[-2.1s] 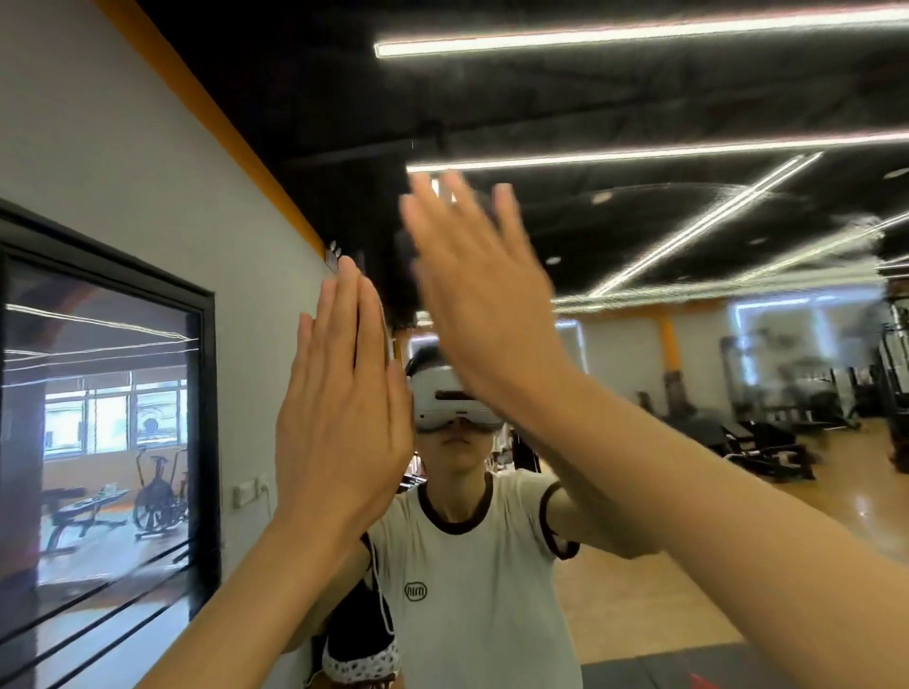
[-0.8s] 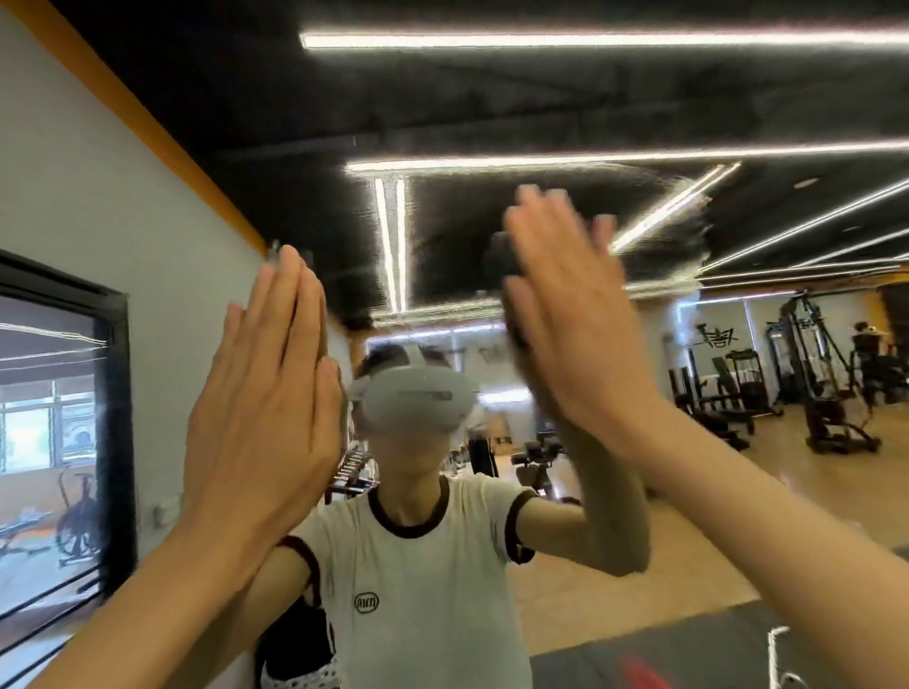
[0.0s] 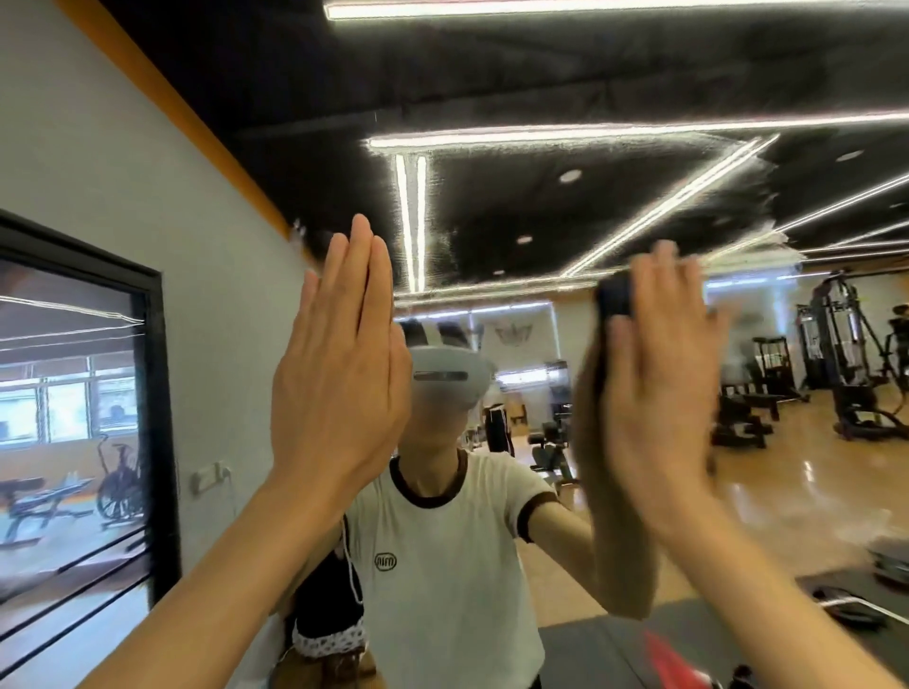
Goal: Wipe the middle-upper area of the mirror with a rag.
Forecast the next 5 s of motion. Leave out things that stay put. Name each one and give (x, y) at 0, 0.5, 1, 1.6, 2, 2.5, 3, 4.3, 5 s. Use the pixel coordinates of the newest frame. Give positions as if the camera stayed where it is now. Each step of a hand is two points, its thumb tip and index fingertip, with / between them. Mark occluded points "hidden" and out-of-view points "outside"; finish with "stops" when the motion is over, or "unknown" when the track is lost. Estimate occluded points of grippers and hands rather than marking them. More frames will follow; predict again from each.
dark gray folded rag: (622, 307) (661, 326) (757, 321) (889, 256) (764, 245) (741, 196) (709, 173) (849, 133) (904, 111)
left hand: (392, 317)/(368, 228) (390, 314)/(369, 228) (407, 310)/(377, 235) (593, 300)/(577, 216) (596, 299)/(570, 221) (633, 263)/(616, 184) (624, 262)/(610, 180) (595, 270)/(563, 190) (725, 268)/(719, 190)
right hand: (623, 322)/(643, 255) (660, 338)/(700, 273) (765, 333)/(790, 266) (899, 266)/outside (779, 256)/(769, 197) (761, 214)/(750, 155) (720, 201)/(708, 137) (872, 128)/(864, 82) (908, 123)/outside

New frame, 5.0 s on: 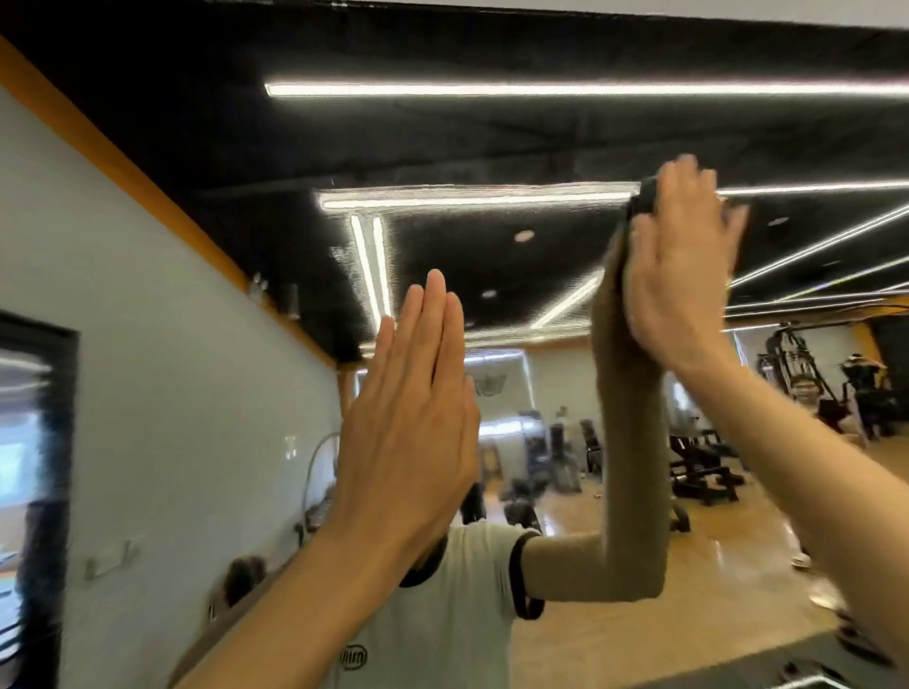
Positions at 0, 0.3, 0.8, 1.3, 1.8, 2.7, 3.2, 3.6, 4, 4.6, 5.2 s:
dark gray folded rag: (649, 206) (571, 236) (551, 289) (524, 342) (541, 267) (777, 228) (823, 265) (690, 308) (816, 440) (820, 511) (752, 416)
left hand: (454, 369)/(439, 285) (463, 369)/(442, 289) (468, 368)/(447, 287) (466, 363)/(445, 282) (464, 367)/(444, 284) (475, 369)/(449, 287) (536, 428)/(503, 345) (540, 428)/(506, 344) (537, 430)/(509, 344) (538, 431)/(512, 344) (461, 482)/(430, 398)
right hand: (649, 218)/(669, 164) (586, 243)/(578, 186) (537, 332)/(523, 267) (511, 396)/(489, 320) (538, 305)/(520, 248) (778, 234)/(801, 181) (824, 279)/(839, 218) (701, 346)/(683, 281) (813, 484)/(794, 408) (813, 565)/(770, 488) (743, 449)/(709, 379)

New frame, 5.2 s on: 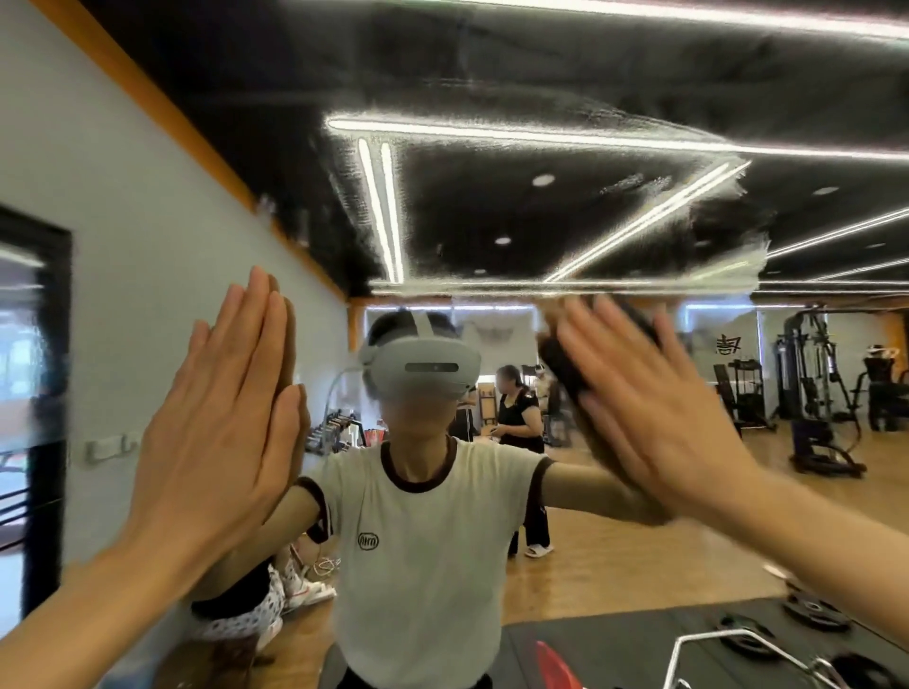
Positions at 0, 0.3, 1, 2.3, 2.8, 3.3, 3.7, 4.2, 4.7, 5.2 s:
dark gray folded rag: (594, 351) (546, 314) (476, 367) (471, 219) (350, 276) (465, 324) (597, 371) (479, 387) (336, 372) (237, 312)
left hand: (297, 383)/(276, 298) (294, 377)/(275, 289) (295, 377)/(275, 285) (186, 388)/(178, 294) (189, 393)/(185, 300) (182, 386)/(179, 296) (190, 389)/(169, 293) outside outside outside
right hand: (580, 383)/(559, 309) (533, 358)/(532, 277) (451, 414)/(439, 331) (470, 241)/(484, 161) (330, 327)/(329, 246) (462, 357)/(467, 277) (598, 385)/(643, 315) (464, 404)/(494, 328) (332, 400)/(346, 317) (251, 347)/(231, 265)

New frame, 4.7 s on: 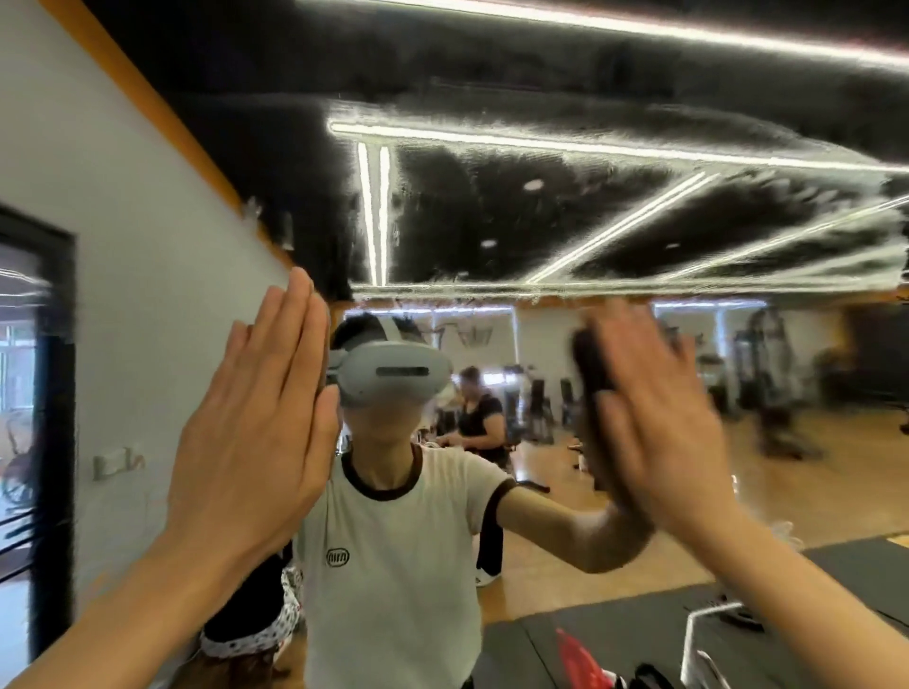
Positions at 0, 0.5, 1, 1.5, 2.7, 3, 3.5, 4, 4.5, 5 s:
dark gray folded rag: (602, 361) (517, 310) (463, 251) (437, 223) (315, 191) (443, 226) (584, 303) (525, 334) (363, 328) (198, 216)
left hand: (329, 372)/(307, 283) (331, 374)/(311, 284) (330, 375)/(309, 286) (328, 377)/(308, 289) (205, 404)/(185, 309) (207, 404)/(183, 312) (141, 515)/(111, 412) (140, 511)/(112, 415) (140, 517)/(112, 416) (137, 513)/(119, 417)
right hand: (601, 385)/(609, 312) (528, 341)/(516, 268) (456, 283)/(461, 207) (430, 248)/(432, 180) (318, 213)/(317, 135) (435, 258)/(468, 182) (569, 314)/(627, 262) (516, 353)/(553, 278) (360, 361)/(373, 277) (183, 261)/(162, 184)

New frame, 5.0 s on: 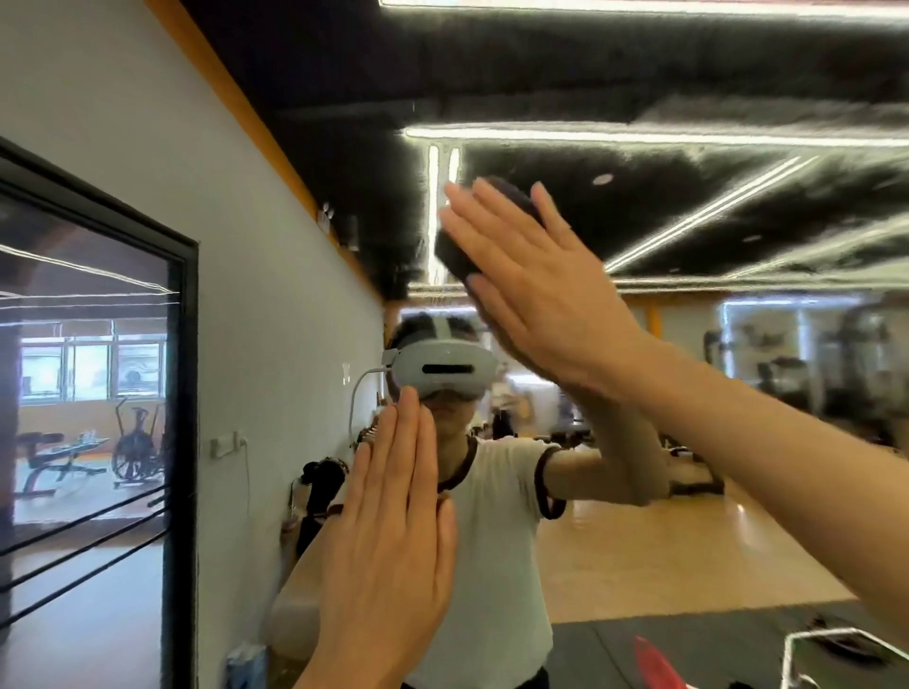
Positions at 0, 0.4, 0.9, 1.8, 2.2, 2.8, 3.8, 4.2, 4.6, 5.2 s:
dark gray folded rag: (486, 230) (502, 384) (441, 239) (778, 177) (520, 309) (533, 375) (455, 423) (454, 529) (435, 614) (476, 480)
left hand: (444, 481)/(417, 401) (443, 482)/(415, 400) (443, 483)/(415, 403) (443, 480)/(413, 400) (438, 487)/(407, 405) (444, 484)/(413, 397) (415, 520)/(375, 430) (357, 539)/(331, 447) (335, 546)/(324, 458) (415, 534)/(399, 446)
right hand: (475, 269)/(453, 204) (504, 428)/(453, 373) (443, 287)/(397, 230) (764, 208)/(842, 152) (512, 354)/(505, 275) (502, 425)/(507, 342) (425, 461)/(437, 381) (449, 583)/(401, 515) (436, 688)/(378, 620) (464, 522)/(456, 446)

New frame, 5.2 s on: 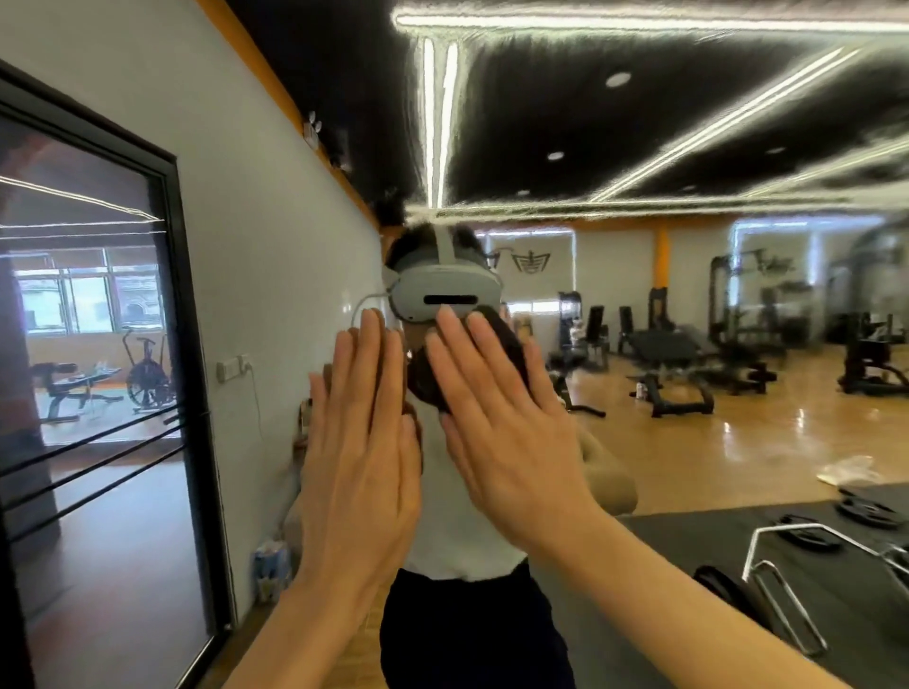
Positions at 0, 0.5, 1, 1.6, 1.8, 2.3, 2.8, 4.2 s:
dark gray folded rag: (463, 361) (491, 405) (514, 420) (611, 375) (810, 345) (781, 302) (710, 273) outside
left hand: (403, 410)/(384, 325) (423, 410)/(408, 324) (424, 406)/(401, 325) (560, 390)/(548, 306) (561, 387)/(545, 306) (563, 387)/(540, 308) (568, 386)/(544, 307) (670, 383)/(655, 303)
right hand: (452, 402)/(442, 325) (465, 446)/(465, 380) (505, 452)/(502, 378) (591, 409)/(590, 345) (813, 363)/(846, 294) (786, 310)/(810, 237) (716, 285)/(717, 221) outside

